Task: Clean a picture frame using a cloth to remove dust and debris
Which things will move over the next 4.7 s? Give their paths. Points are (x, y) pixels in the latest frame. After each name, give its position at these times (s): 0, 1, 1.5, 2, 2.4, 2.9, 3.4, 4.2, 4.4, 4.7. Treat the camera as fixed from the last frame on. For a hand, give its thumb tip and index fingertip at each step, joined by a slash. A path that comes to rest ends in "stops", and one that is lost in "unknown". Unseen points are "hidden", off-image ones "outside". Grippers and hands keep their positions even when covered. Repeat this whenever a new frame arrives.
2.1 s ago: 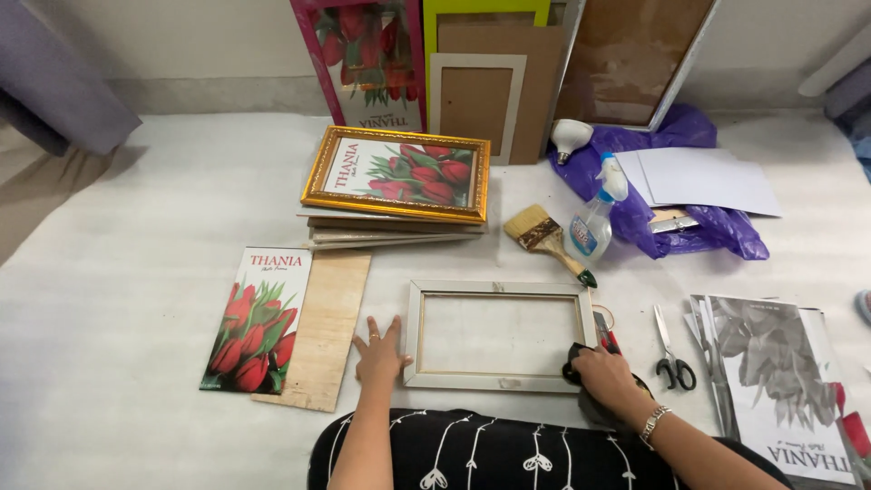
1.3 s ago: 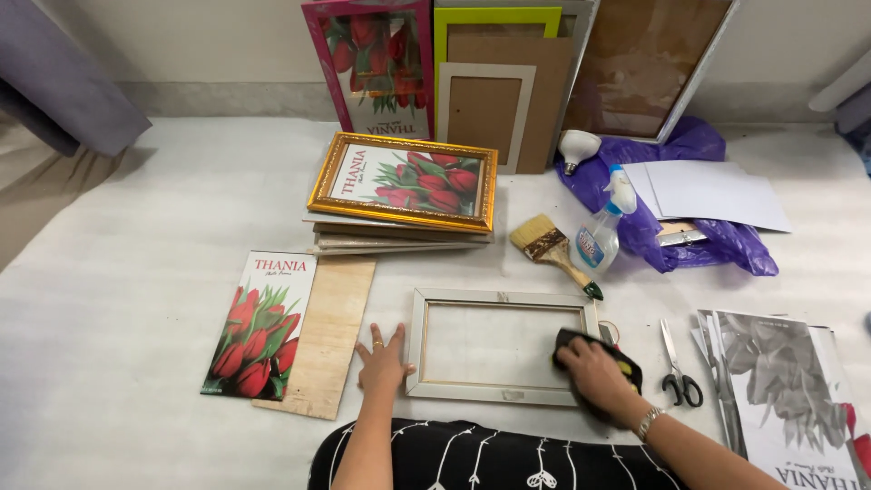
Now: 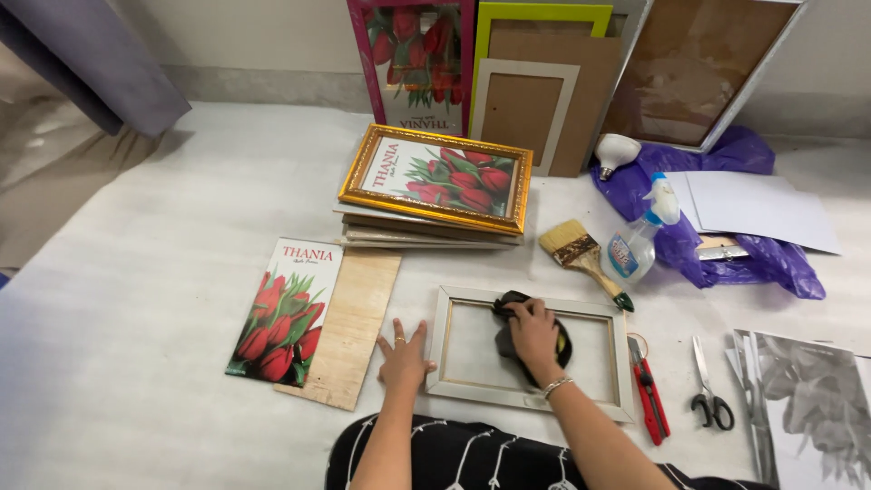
black and yellow cloth: (532, 336) (457, 355) (460, 342) (452, 383) (469, 329) (502, 381) (526, 355) (563, 364) (565, 391) (563, 336)
left hand: (431, 363)/(422, 324) (467, 353)/(473, 327) (474, 343)/(474, 313) (460, 397)/(482, 382) (481, 335)/(498, 301) (506, 393)/(525, 386) (537, 367)/(554, 356) (580, 373)/(589, 359) (586, 407)/(594, 390) (581, 342)/(592, 318)
right hand: (511, 320)/(507, 307) (597, 374)/(608, 351) (599, 383)/(606, 342) (599, 381)/(607, 346) (596, 382)/(606, 346) (604, 383)/(610, 343) (612, 380)/(613, 339) (614, 377)/(614, 338) (619, 376)/(616, 338) (625, 373)/(620, 336)

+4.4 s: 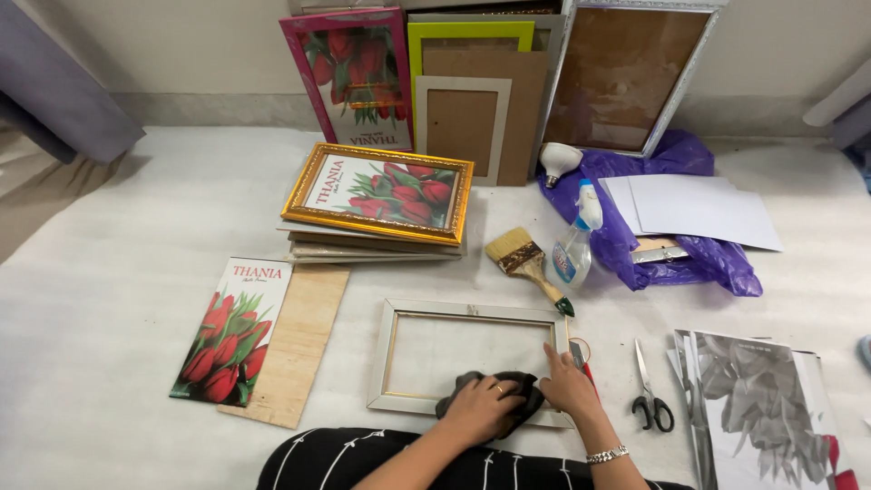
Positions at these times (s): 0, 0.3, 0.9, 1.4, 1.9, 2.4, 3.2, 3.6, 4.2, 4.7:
black and yellow cloth: (491, 400) (495, 346) (502, 376) (512, 367) (521, 355) (518, 400) (511, 349) (490, 397) (486, 378) (476, 335)
left hand: (510, 415)/(519, 398) (512, 350)/(521, 327) (514, 386)/(529, 370) (534, 373)/(544, 351) (539, 353)/(543, 339) (539, 419)/(552, 407) (534, 350)/(541, 326) (506, 413)/(531, 397) (506, 388)/(521, 373) (486, 338)/(500, 325)
right hand: (551, 382)/(550, 345) (555, 379)/(552, 342) (556, 357)/(561, 338) (552, 365)/(560, 339) (552, 363)/(560, 337) (566, 356)/(568, 338) (562, 354)/(566, 338) (564, 359)/(563, 340) stops

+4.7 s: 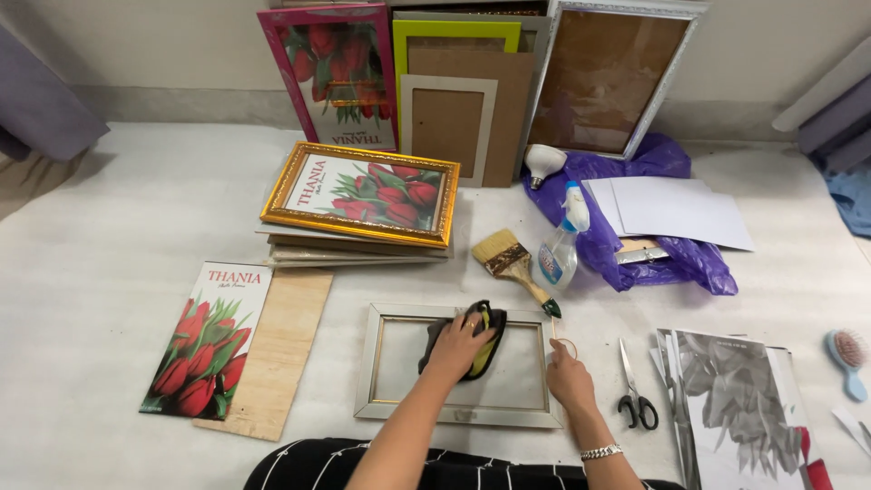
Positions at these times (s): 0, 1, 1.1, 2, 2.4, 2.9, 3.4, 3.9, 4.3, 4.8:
black and yellow cloth: (465, 340) (452, 347) (440, 366) (412, 392) (411, 345) (385, 400) (391, 344) (388, 372) (386, 348) (379, 406)
left hand: (477, 343)/(490, 329) (451, 362)/(471, 345) (437, 379)/(462, 367) (406, 404)/(427, 403) (412, 353)/(427, 347) (386, 414)/(397, 401) (403, 346)/(402, 332) (398, 371)/(399, 348) (392, 342)/(388, 322) (385, 404)/(390, 395)

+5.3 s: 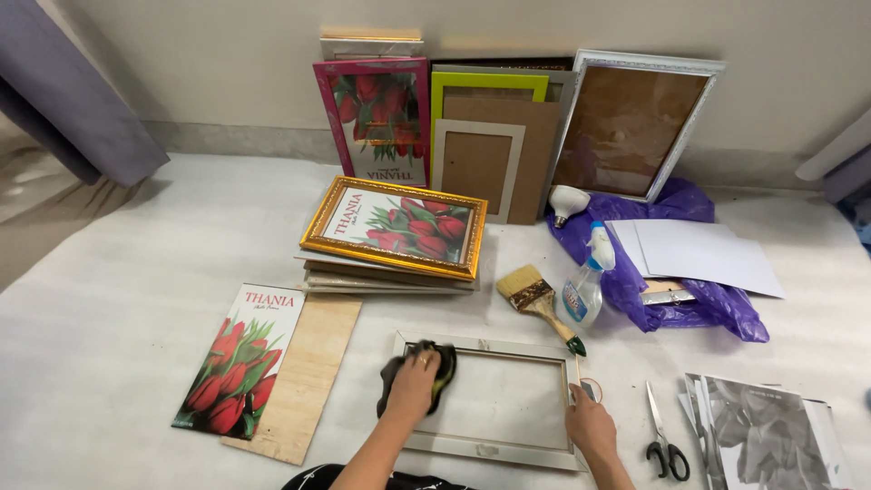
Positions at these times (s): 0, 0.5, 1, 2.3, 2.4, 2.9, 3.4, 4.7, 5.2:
black and yellow cloth: (418, 376) (448, 381) (477, 428) (511, 408) (513, 436) (522, 380) (529, 427) (535, 385) (437, 379)
left hand: (424, 381)/(436, 355) (447, 383)/(466, 359) (485, 447)/(501, 428) (518, 420)/(538, 397) (526, 448)/(540, 435) (538, 382)/(543, 359) (544, 435)/(557, 421) (556, 380)/(558, 358) (446, 385)/(450, 348)

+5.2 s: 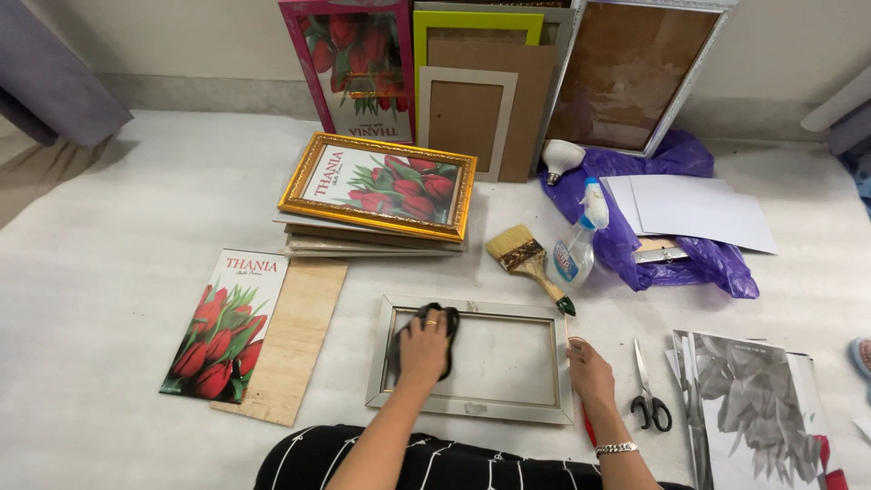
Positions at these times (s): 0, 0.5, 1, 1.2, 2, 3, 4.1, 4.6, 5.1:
black and yellow cloth: (426, 342) (455, 352) (518, 368) (455, 367) (528, 389) (467, 399) (464, 402) (475, 405) (386, 394)
left hand: (435, 348)/(438, 311) (462, 337)/(450, 318) (538, 359)/(539, 342) (474, 367)/(475, 339) (547, 373)/(540, 355) (487, 389)/(479, 369) (485, 406)/(492, 393) (498, 399)/(499, 404) (410, 394)/(415, 396)

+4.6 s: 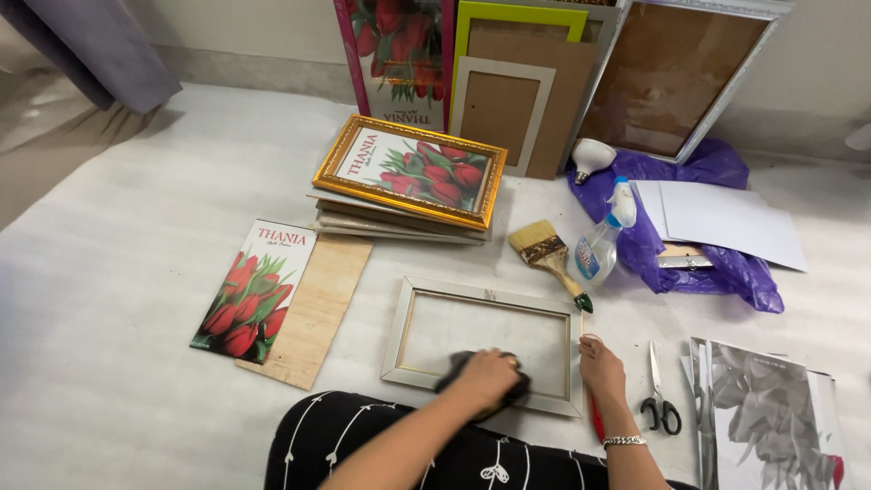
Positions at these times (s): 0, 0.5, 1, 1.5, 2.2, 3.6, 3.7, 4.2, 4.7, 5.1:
black and yellow cloth: (486, 381) (401, 363) (534, 392) (390, 355) (475, 365) (405, 341) (431, 345) (509, 366) (435, 341) (543, 357)
left hand: (508, 378)/(509, 383) (424, 366)/(428, 368) (553, 395)/(555, 392) (410, 358)/(419, 354) (489, 372)/(504, 361) (423, 334)/(430, 329) (445, 344)/(457, 331) (517, 368)/(535, 363) (450, 333)/(450, 319) (563, 352)/(564, 345)

